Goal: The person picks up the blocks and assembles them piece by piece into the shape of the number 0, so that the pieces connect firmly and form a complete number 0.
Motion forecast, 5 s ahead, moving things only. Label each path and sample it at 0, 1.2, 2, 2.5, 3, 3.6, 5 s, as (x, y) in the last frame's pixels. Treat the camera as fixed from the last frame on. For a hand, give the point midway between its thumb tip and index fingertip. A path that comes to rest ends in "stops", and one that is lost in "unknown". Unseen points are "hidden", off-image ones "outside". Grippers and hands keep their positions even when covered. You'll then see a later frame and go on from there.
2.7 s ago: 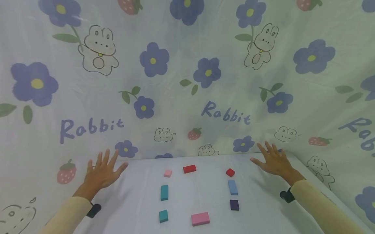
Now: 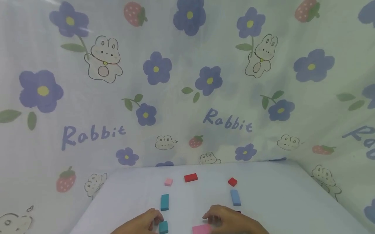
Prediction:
pink rectangular block: (202, 229) (199, 218) (197, 222) stops
small teal square block: (163, 227) (176, 215) (183, 216) stops
left hand: (156, 233) (168, 219) (176, 220) stops
right hand: (201, 230) (196, 222) (193, 226) (192, 226) (192, 227) (192, 224) (234, 215)

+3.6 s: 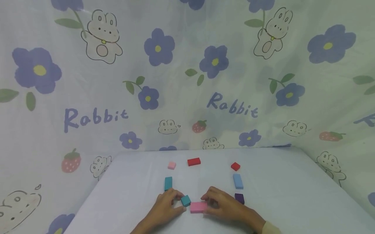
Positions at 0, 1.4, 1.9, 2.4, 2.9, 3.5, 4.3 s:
dark purple square block: (239, 198) (239, 198) (239, 198) (232, 195) (214, 194) (211, 196) (211, 198)
right hand: (195, 208) (236, 200) (236, 201) (229, 199) (210, 198) (207, 199) (206, 202)

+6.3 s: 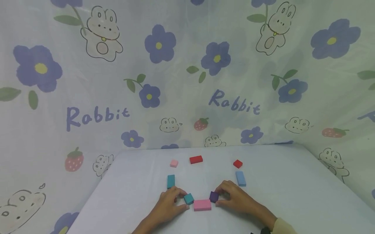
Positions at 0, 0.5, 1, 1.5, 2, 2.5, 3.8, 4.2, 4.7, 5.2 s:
light blue rectangular block: (241, 178) (241, 178) (241, 178) (241, 178) (241, 178) (241, 178) (240, 178) (227, 174) (215, 176) (213, 180)
right hand: (209, 200) (209, 200) (209, 200) (209, 199) (215, 191) (237, 178) (235, 179) (223, 176) (211, 178) (208, 182)

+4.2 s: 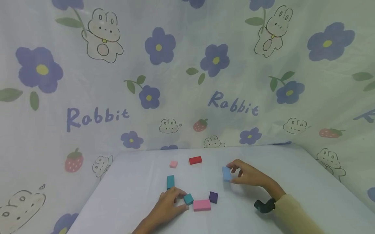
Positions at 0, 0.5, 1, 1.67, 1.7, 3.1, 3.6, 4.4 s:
light blue rectangular block: (227, 174) (214, 176) (212, 180) (212, 183) stops
left hand: (182, 203) (182, 204) (182, 204) (182, 204) (182, 204) (182, 203) (182, 203) (157, 182)
right hand: (223, 176) (210, 178) (208, 182) stops

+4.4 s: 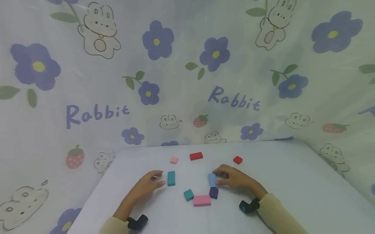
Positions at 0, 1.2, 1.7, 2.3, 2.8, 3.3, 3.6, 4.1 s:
teal rectangular block: (171, 178) (171, 178) (176, 177) (184, 179) (186, 181) stops
left hand: (158, 178) (163, 179) (168, 179) (176, 181) stops

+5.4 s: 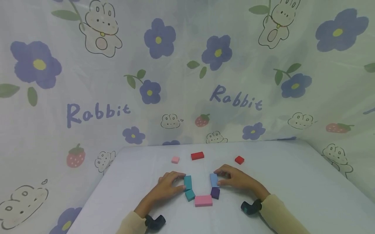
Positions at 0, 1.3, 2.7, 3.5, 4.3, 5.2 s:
small light pink square block: (175, 159) (175, 159) (180, 158) (188, 167) (190, 172) (190, 171)
left hand: (179, 183) (164, 163) (174, 160) (181, 169) (182, 173) (183, 172)

